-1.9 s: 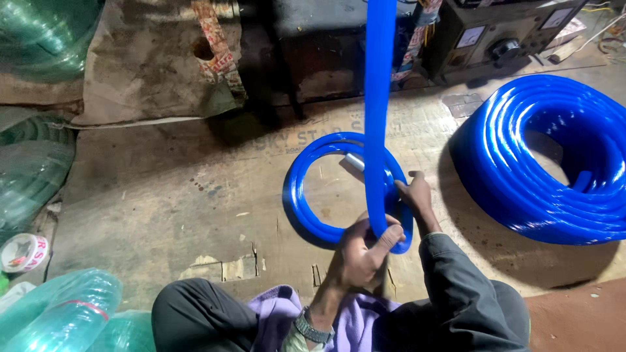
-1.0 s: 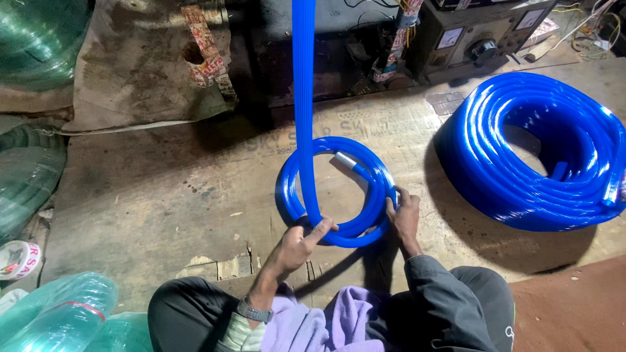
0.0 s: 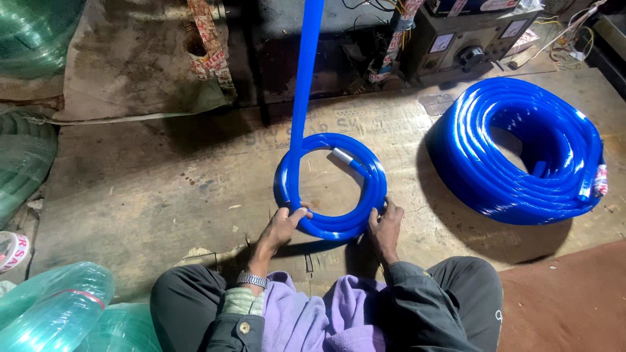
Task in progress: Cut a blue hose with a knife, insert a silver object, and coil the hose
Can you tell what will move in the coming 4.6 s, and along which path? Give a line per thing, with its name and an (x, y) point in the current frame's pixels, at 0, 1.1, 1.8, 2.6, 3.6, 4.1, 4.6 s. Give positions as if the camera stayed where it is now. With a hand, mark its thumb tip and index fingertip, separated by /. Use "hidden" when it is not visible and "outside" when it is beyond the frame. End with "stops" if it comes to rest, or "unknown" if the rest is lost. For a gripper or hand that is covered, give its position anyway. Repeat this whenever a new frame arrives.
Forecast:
left hand: (308, 208)/(312, 214) (292, 207)/(278, 202) (288, 203)/(271, 197) (290, 193)/(270, 188) (284, 188)/(270, 175) (276, 188)/(275, 179) (273, 183)/(271, 173)
right hand: (371, 210)/(385, 196) (355, 222)/(359, 211) (335, 249)/(339, 234) (327, 236)/(323, 223) (326, 242)/(316, 217) (320, 221)/(309, 213) (318, 202)/(313, 193)

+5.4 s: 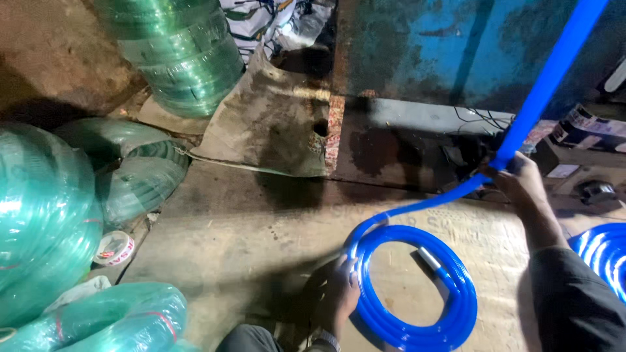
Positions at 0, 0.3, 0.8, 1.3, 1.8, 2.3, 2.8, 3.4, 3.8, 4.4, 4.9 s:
right hand: (479, 169)/(489, 164) (517, 188)/(525, 177) (501, 206)/(516, 196) (513, 210)/(524, 208) (497, 225)/(505, 220) (505, 229)/(508, 229) (524, 233)/(535, 218) (533, 264)/(550, 255) (548, 261)/(567, 257) (524, 285)/(535, 279) (500, 305)/(513, 296)

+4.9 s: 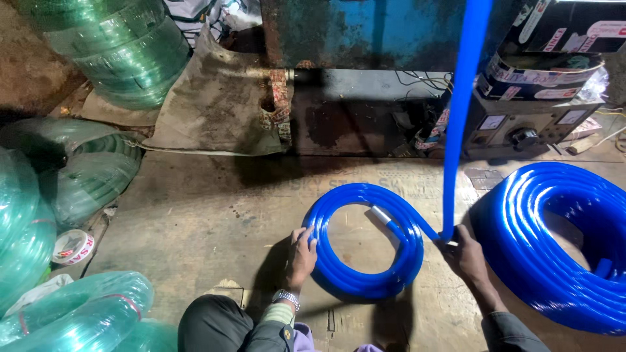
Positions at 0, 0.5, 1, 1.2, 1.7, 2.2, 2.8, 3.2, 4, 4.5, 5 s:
blue hose with silver insert: (363, 240) (365, 241) (371, 245) (375, 254) (393, 263) (424, 286) (401, 261) (387, 252) (383, 255) (379, 256) (373, 255)
left hand: (314, 240)/(313, 225) (318, 251)/(314, 235) (432, 228)/(403, 197) (477, 238)/(451, 213) (451, 168)/(430, 162) (412, 214)/(426, 218) (422, 251)/(405, 280) (400, 256)/(388, 282) (383, 264)/(378, 282) (366, 273)/(360, 290) (343, 276)/(337, 285)
right hand: (434, 241)/(444, 231) (432, 258)/(435, 245) (425, 270)/(430, 255) (428, 273)/(431, 262) (427, 274)/(433, 261) (449, 272)/(448, 258) (444, 257)/(448, 253) (430, 261)/(435, 259) (415, 279)/(422, 267) (406, 287)/(414, 276) (391, 313)/(390, 298)

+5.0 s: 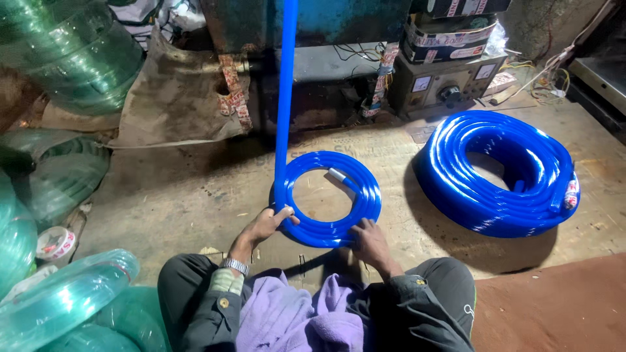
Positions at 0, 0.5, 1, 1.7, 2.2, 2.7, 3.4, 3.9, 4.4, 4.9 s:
left hand: (296, 209)/(296, 222) (287, 211)/(290, 216) (288, 212)/(289, 219) (280, 195)/(271, 201) (274, 194)/(262, 194) (271, 200)/(264, 195) (277, 202)/(264, 189) (276, 201)/(267, 189) (273, 200)/(270, 187) (273, 198)/(272, 189)
right hand: (350, 247)/(348, 235) (349, 254)/(349, 239) (344, 254)/(344, 243) (337, 254)/(334, 246) (333, 255)/(331, 245) (331, 251)/(319, 238) (327, 250)/(315, 235) (328, 256)/(313, 236) (328, 256)/(313, 236) (323, 253)/(312, 237)

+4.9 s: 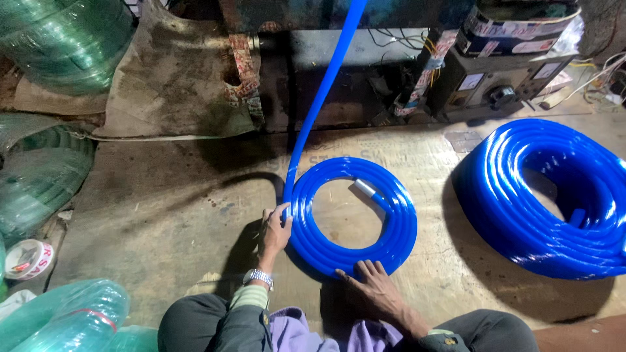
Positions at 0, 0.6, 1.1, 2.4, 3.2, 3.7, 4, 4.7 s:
right hand: (349, 288)/(336, 269) (362, 118)/(363, 107) (349, 14)/outside (435, 102)/(451, 92) (434, 124)/(442, 109) (411, 139)/(421, 126) (424, 143)/(434, 132) (424, 160)/(433, 150)

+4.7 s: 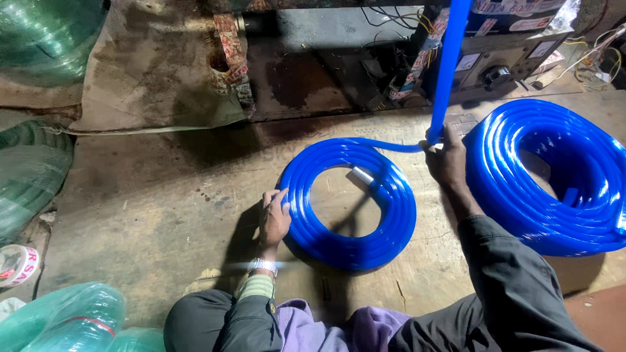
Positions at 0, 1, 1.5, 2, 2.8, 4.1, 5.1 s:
blue hose with silver insert: (347, 202) (348, 203) (348, 204) (352, 206) (361, 212) (371, 221) (375, 222)
left hand: (287, 203)/(288, 188) (288, 206)/(287, 191) (290, 211)/(287, 194) (293, 218)/(288, 200) (313, 209)/(310, 196) (377, 186)/(373, 179) (409, 237)/(415, 225)
right hand: (422, 141)/(432, 131) (426, 166)/(434, 155) (420, 171)/(429, 162) (428, 162)/(434, 138) (427, 214)/(438, 202) (402, 241)/(410, 220) (429, 222)/(438, 224)

